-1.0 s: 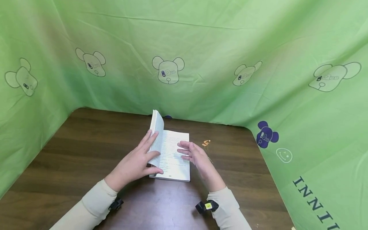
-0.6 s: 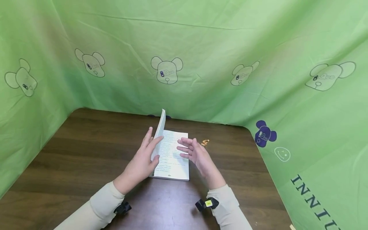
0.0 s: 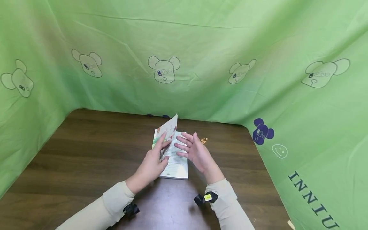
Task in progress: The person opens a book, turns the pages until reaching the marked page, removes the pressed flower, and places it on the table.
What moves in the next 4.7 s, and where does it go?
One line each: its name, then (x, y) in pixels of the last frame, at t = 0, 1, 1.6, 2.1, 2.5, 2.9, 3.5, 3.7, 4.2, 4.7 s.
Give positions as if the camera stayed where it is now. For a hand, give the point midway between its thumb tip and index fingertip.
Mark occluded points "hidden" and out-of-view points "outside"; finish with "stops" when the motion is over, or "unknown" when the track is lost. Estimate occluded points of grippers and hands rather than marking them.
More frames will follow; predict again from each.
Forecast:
left hand: (177, 144) (185, 160) (179, 166) (179, 169) (179, 170) (179, 171) (179, 171) (177, 171) (174, 169) (174, 169)
right hand: (197, 133) (191, 139) (194, 142) (196, 147) (197, 146) (195, 148) (191, 155) (191, 157) (190, 163) (190, 168)

